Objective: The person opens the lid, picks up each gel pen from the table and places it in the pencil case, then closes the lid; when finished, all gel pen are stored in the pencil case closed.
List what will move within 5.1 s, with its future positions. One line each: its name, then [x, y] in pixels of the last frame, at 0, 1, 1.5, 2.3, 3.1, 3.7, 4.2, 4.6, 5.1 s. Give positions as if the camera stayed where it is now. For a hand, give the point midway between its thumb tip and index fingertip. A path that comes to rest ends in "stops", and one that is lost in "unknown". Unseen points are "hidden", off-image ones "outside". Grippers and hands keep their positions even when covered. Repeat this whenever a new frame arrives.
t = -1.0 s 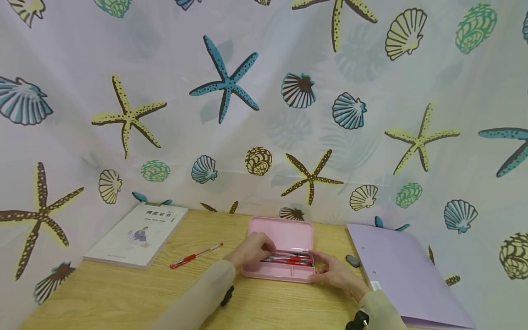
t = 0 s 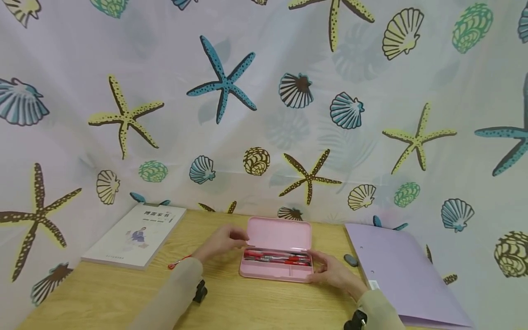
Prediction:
red gel pen: [191, 258] [195, 255] [195, 255] [201, 255] [218, 247] [241, 244] [261, 250] [277, 253] [281, 257]
left hand: [236, 234] [200, 240] [190, 245] [193, 247] [209, 240] [228, 236] [242, 242] [252, 245] [256, 248]

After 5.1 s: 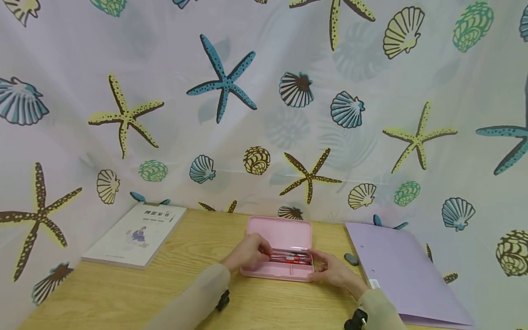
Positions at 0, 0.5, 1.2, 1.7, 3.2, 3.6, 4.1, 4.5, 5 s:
pink pencil case: [278, 250] [278, 250] [278, 250] [277, 250] [279, 256] [279, 260] stops
left hand: [256, 247] [257, 245] [244, 231] [237, 219] [245, 227] [254, 245] [259, 254] [259, 257] [259, 259]

